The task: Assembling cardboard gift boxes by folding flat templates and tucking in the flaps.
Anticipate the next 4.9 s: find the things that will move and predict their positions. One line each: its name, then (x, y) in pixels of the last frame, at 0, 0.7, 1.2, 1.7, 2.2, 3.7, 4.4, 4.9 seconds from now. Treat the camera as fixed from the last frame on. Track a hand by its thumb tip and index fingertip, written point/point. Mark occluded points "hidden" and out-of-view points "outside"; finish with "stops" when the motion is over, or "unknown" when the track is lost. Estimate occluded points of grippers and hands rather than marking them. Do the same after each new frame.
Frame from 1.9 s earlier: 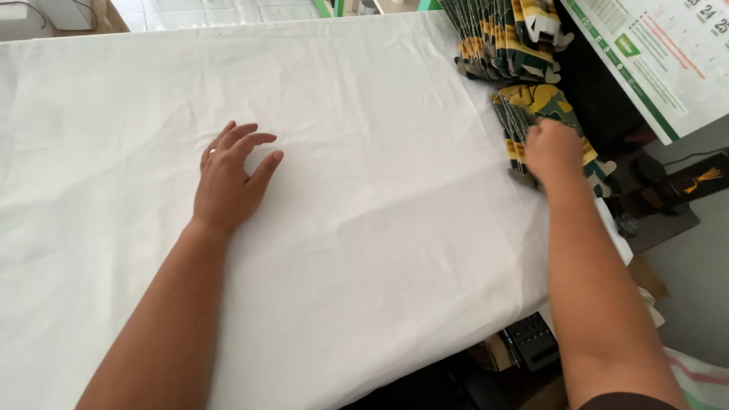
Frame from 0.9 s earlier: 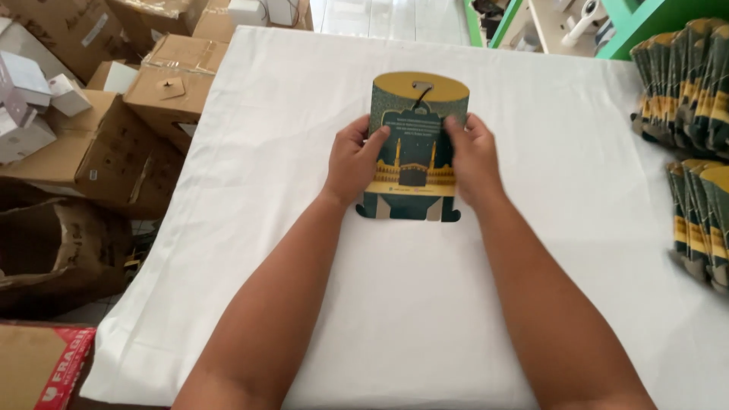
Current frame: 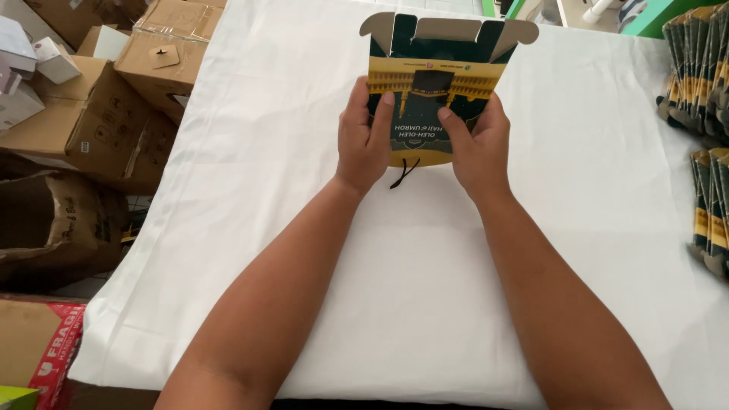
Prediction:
green and yellow gift box with cord handle: (431, 93) (434, 83) (435, 93) (433, 101) (427, 118) (432, 123) (422, 131) (427, 133)
left hand: (389, 96)/(395, 86) (415, 119)/(398, 87) (422, 108)/(393, 82) (430, 123)/(393, 70) (436, 171)/(408, 54) (390, 104)/(416, 96) (400, 129)/(420, 108) (424, 148)/(416, 93)
right hand: (442, 108)/(457, 91) (448, 114)/(452, 101) (443, 110)/(457, 98) (436, 124)/(454, 85) (440, 162)/(437, 73) (461, 117)/(471, 108) (427, 142)/(450, 89) (434, 141)/(437, 111)

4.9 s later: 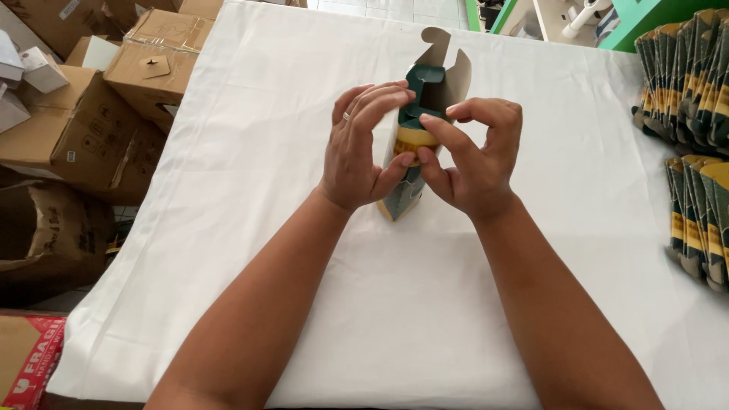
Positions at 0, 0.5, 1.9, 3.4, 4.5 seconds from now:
green and yellow gift box with cord handle: (415, 139) (418, 135) (422, 123) (427, 98) (440, 106)
left hand: (412, 153)/(403, 101) (415, 153)/(413, 125) (424, 155)/(430, 124) (388, 119)/(394, 100) (412, 126)/(419, 101)
right hand: (422, 147)/(424, 118) (423, 146)/(440, 122) (438, 131)/(455, 116) (431, 107)/(436, 94) (435, 117)/(439, 125)

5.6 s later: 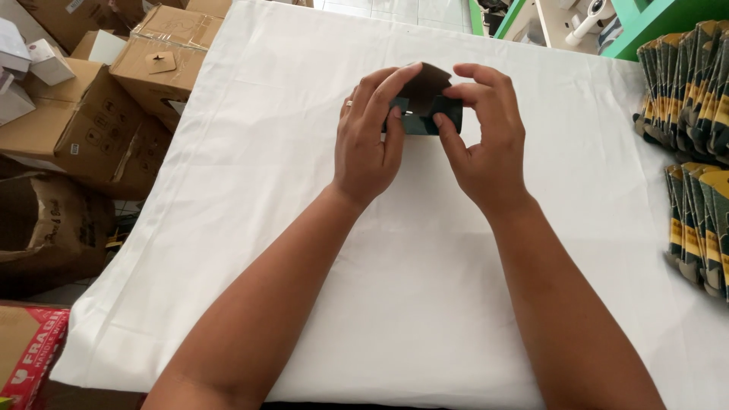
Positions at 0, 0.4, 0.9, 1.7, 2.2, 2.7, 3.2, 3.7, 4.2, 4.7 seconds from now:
green and yellow gift box with cord handle: (423, 107) (420, 112) (414, 108) (428, 104) (436, 118) (444, 143) (437, 127) (434, 127) (434, 129) (411, 98)
left hand: (391, 108)/(412, 69) (429, 130)/(427, 122) (424, 123)/(421, 125) (399, 113)/(380, 70) (433, 164)/(427, 112) (432, 199)/(437, 141) (436, 180)/(423, 128) (438, 180)/(419, 129) (446, 184)/(431, 137) (428, 133)/(392, 88)
right hand: (443, 110)/(449, 93) (444, 112)/(450, 116) (438, 129)/(444, 111) (426, 132)/(489, 71) (463, 134)/(458, 66) (487, 95)/(486, 105) (459, 106)/(448, 87) (453, 108)/(470, 91) (462, 102)/(478, 82) (419, 130)/(462, 69)

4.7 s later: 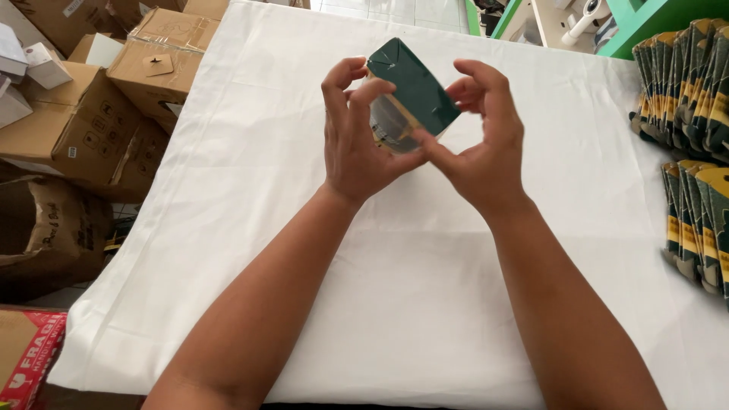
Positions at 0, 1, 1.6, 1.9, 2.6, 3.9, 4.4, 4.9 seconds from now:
green and yellow gift box with cord handle: (408, 98) (414, 107) (409, 91) (438, 64) (430, 125) (442, 139) stops
left hand: (425, 133)/(388, 88) (404, 126)/(402, 94) (396, 105)/(376, 63) (388, 97)/(372, 76) (448, 175)/(416, 80) (443, 165)/(418, 91) (445, 165)/(418, 90) (432, 141)/(434, 100)
right hand: (416, 130)/(458, 68) (443, 123)/(440, 103) (444, 125)/(454, 93) (430, 117)/(398, 142) (475, 134)/(441, 111) (649, 40)/(638, 52) (538, 83)/(517, 88) (476, 102)/(476, 116)

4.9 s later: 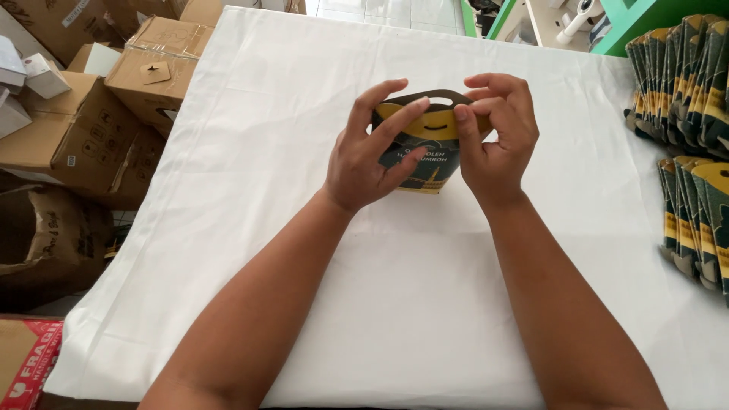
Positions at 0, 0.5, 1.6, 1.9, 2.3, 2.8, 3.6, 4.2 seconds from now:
green and yellow gift box with cord handle: (428, 143) (428, 142) (410, 126) (410, 118) (416, 132) (418, 121) (413, 136) (417, 133)
left hand: (422, 143)/(421, 103) (407, 133)/(408, 115) (423, 166)/(395, 85) (406, 138)/(400, 89) (416, 142)/(402, 102) (388, 112)/(402, 101) (406, 110)/(397, 120) (389, 106)/(406, 106)
right hand: (463, 103)/(464, 118) (472, 103)/(490, 80) (447, 142)/(445, 83) (419, 141)/(439, 88) (445, 124)/(445, 87) (470, 110)/(437, 92) (428, 111)/(434, 119) (468, 98)/(444, 101)

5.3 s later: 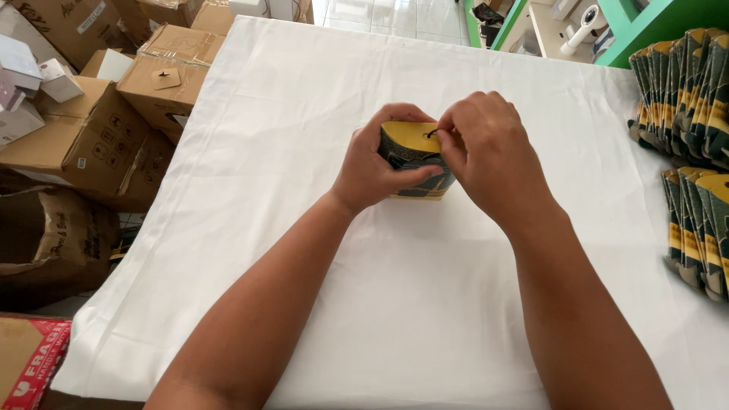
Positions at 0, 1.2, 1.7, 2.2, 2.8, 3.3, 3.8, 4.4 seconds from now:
green and yellow gift box with cord handle: (419, 159) (425, 142) (417, 128) (439, 122) (238, 12) outside (94, 280) hidden
left hand: (438, 168)/(421, 121) (412, 123)/(378, 68) (433, 138)/(416, 104) (422, 130)/(419, 128) (216, 71)/(230, 70) outside (39, 188)/(37, 192) (393, 159)/(387, 148)
right hand: (447, 131)/(448, 136) (475, 107)/(446, 116) (447, 119)/(444, 91) (455, 117)/(448, 122) (452, 126)/(427, 140) unknown

